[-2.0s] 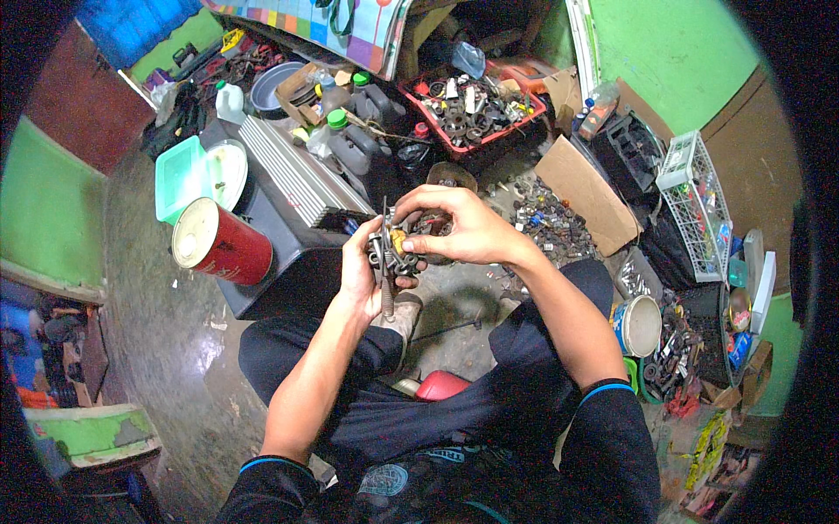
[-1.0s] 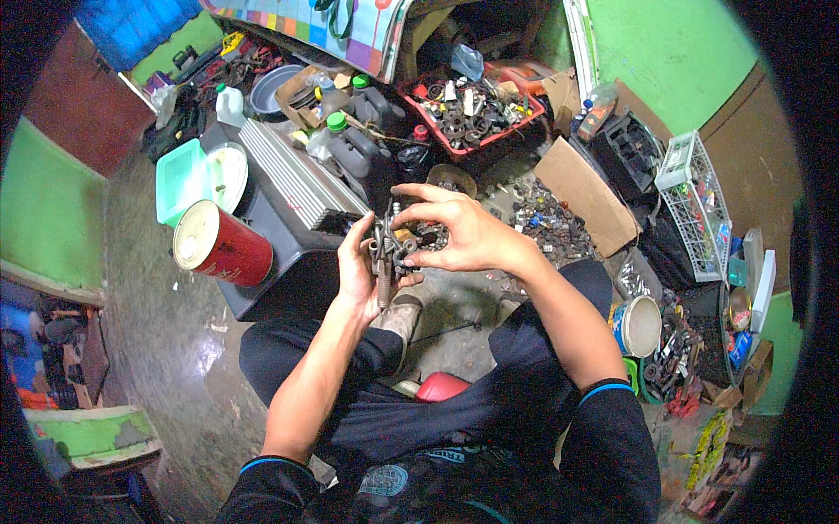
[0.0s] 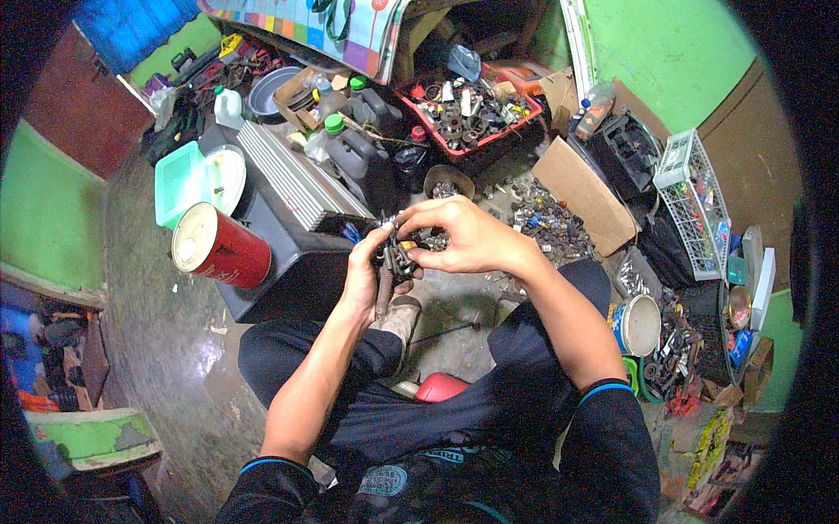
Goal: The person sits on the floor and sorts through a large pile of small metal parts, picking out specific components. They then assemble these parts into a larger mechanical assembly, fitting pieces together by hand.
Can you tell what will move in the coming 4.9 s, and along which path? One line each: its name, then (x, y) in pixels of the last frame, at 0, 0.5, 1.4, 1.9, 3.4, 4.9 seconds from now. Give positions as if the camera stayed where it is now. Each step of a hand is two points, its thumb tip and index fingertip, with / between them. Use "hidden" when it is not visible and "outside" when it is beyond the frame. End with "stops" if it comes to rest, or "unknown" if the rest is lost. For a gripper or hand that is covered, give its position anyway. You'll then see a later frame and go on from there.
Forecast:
handful of metal parts with spring and spark plug: (396, 258) (396, 265) (413, 276) (399, 263) (363, 238) (390, 244)
left hand: (382, 224)/(412, 237) (385, 225)/(415, 243) (399, 229)/(433, 255) (383, 229)/(413, 248) (334, 210)/(378, 224) (363, 220)/(402, 224)
right hand: (417, 256)/(408, 238) (424, 267)/(413, 245) (443, 287)/(401, 254) (444, 268)/(426, 232) (448, 203)/(454, 197) (411, 224)/(412, 209)

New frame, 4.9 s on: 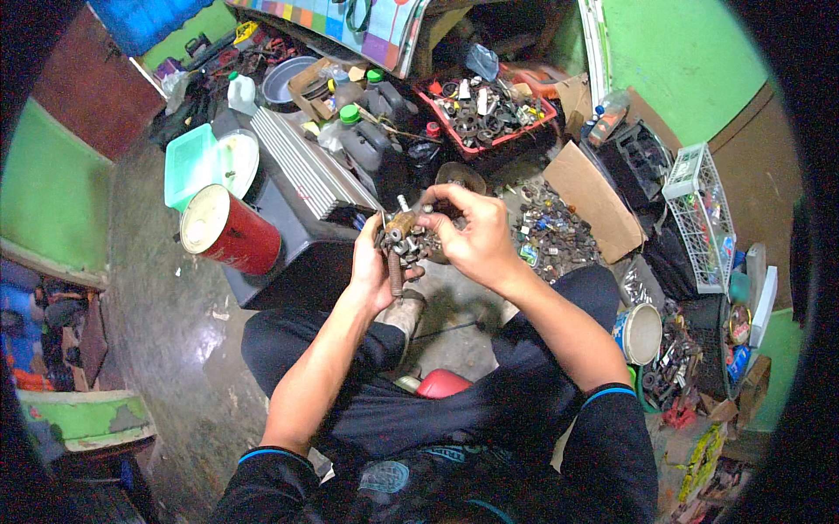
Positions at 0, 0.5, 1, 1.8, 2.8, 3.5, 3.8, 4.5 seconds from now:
handful of metal parts with spring and spark plug: (402, 237) (381, 232) (368, 230) (357, 227) (347, 233) (346, 238) (344, 237) (350, 230)
long silver bolt: (425, 214) (449, 196) (463, 205) hidden hidden hidden hidden hidden
small dark metal part: (407, 272) (407, 272) (407, 272) (407, 272) (407, 272) (397, 280) (402, 271) (423, 284)
left hand: (377, 211)/(415, 218) (356, 206)/(396, 204) (340, 207)/(377, 198) (329, 206)/(367, 198) (319, 214)/(354, 205) (318, 221)/(353, 214) (318, 219)/(350, 213) (322, 214)/(356, 207)
right hand: (427, 217)/(428, 203) (453, 194)/(444, 177) (465, 217)/(460, 201) (468, 191)/(461, 177) (403, 292)/(399, 286) (399, 276)/(401, 278) (406, 263)/(408, 262) (423, 284)/(425, 284)

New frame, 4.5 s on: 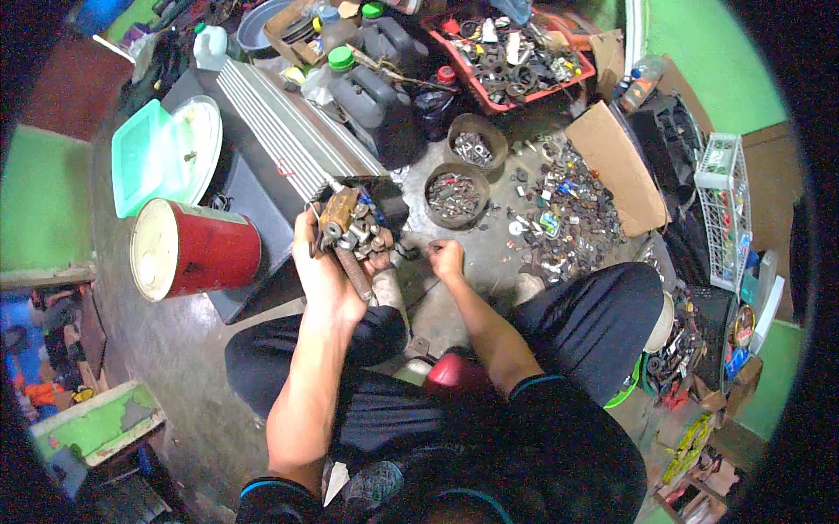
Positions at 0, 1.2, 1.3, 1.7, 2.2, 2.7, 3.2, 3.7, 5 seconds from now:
handful of metal parts with spring and spark plug: (350, 225) (476, 184) (476, 184) (464, 178) (417, 183) (418, 187) (416, 184) (428, 185) (414, 189)
left hand: (311, 206)/(357, 193) (433, 144)/(498, 137) (433, 143)/(496, 135) (420, 148)/(471, 143) (377, 156)/(431, 141) (372, 163)/(429, 153) (377, 160)/(429, 153) (394, 159)/(447, 143) (374, 160)/(432, 145)
right hand: (430, 249)/(432, 249) (542, 228)/(550, 184) (537, 233)/(547, 186) (517, 202)/(522, 183) (497, 162)/(491, 146) (484, 196)/(471, 169) (494, 180)/(498, 159) (500, 159)/(494, 139) (494, 141)/(490, 132)

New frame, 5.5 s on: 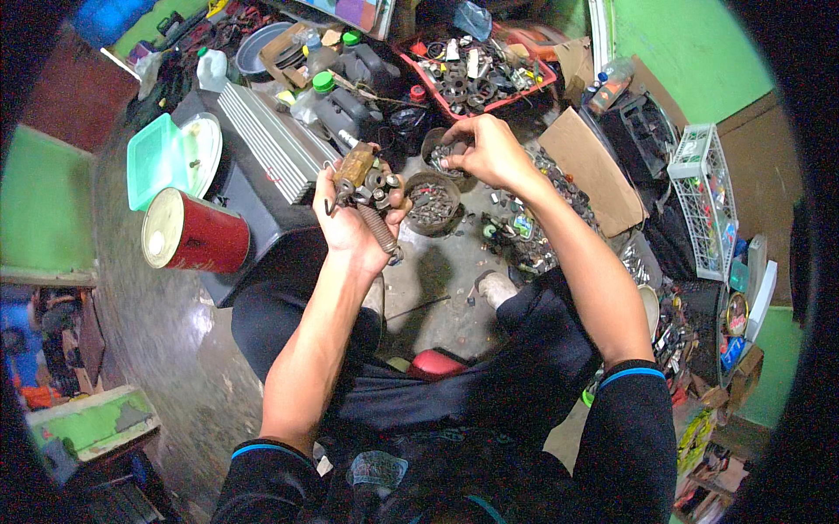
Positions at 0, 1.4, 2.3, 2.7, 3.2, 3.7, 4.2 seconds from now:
left hand: (329, 162)/(374, 148) (336, 163)/(382, 140) (327, 171)/(364, 154) (328, 178)/(368, 154) (311, 176)/(337, 163) (327, 151)/(378, 156) (345, 164)/(368, 161)
right hand: (447, 164)/(450, 141) (444, 135)/(428, 119) (401, 189)/(406, 163) (389, 207)/(395, 182) (412, 195)/(410, 185) (436, 164)/(434, 149) (399, 207)/(387, 180)

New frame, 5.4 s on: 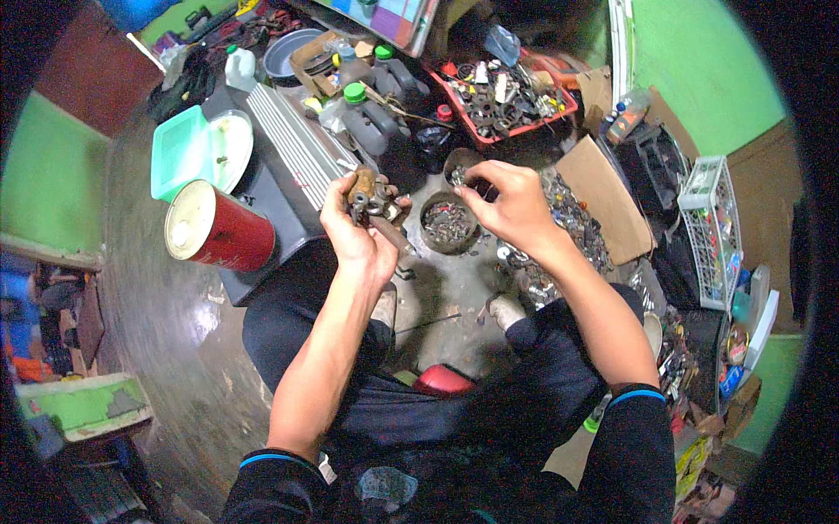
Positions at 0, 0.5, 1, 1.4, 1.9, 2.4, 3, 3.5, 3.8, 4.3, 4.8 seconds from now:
handful of metal parts with spring and spark plug: (372, 199) (405, 201) (417, 189) (415, 188) (425, 190) (428, 192) (434, 206) (427, 200) (417, 185) (433, 178) (454, 189)
thin dark metal rod: hidden hidden (387, 180) (379, 165) (407, 162) (464, 148) (516, 134) hidden hidden hidden hidden
left hand: (348, 176)/(373, 173) (372, 174)/(411, 174) (380, 172)/(396, 151) (389, 172)/(396, 145) (414, 180)/(418, 150) (437, 187)/(432, 160) (427, 185)/(431, 170) (411, 182)/(429, 178) (401, 177)/(425, 172) (446, 189)/(438, 161) (464, 202)/(453, 171)
right hand: (467, 191)/(472, 179) (457, 182)/(458, 163) (427, 223)/(432, 165) (432, 216)/(429, 177) (436, 211)/(440, 187) (454, 177)/(461, 176) (531, 131)/(532, 131) (500, 116)/(503, 113) (494, 94)/(501, 86) (463, 162)/(457, 144) (480, 181)/(476, 163)

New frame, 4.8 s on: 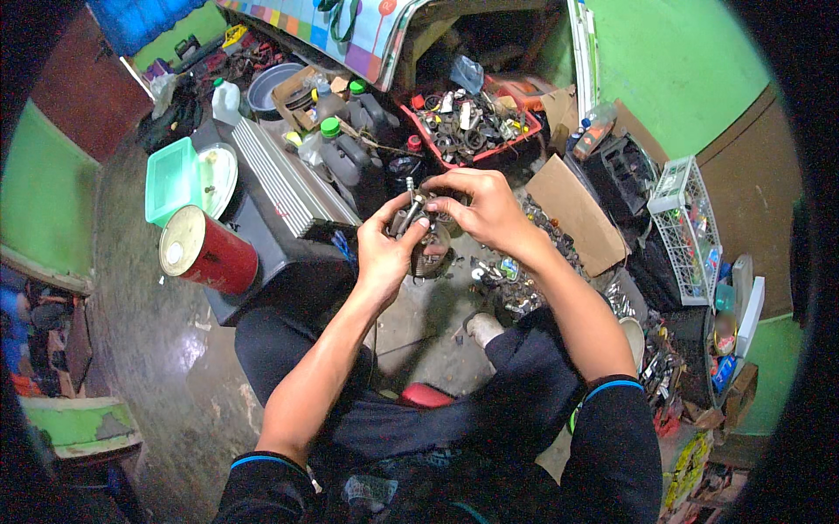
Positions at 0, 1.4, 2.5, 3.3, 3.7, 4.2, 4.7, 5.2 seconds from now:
handful of metal parts with spring and spark plug: (414, 212) (386, 204) (383, 202) (381, 203) (385, 206) (381, 201) (376, 199) (384, 201)
left hand: (425, 223)/(415, 196) (373, 203)/(382, 189) (379, 207)/(379, 190) (381, 208)/(385, 194) (379, 206)/(388, 197) (377, 203)/(383, 194) (374, 203)/(378, 194) (386, 207)/(386, 197)
right hand: (436, 203)/(432, 187) (396, 220)/(405, 193) (392, 225)/(403, 212) (395, 228)/(396, 208) (392, 232)/(399, 222) (396, 218)/(403, 204) (394, 219)/(394, 202) (398, 221)/(405, 212)

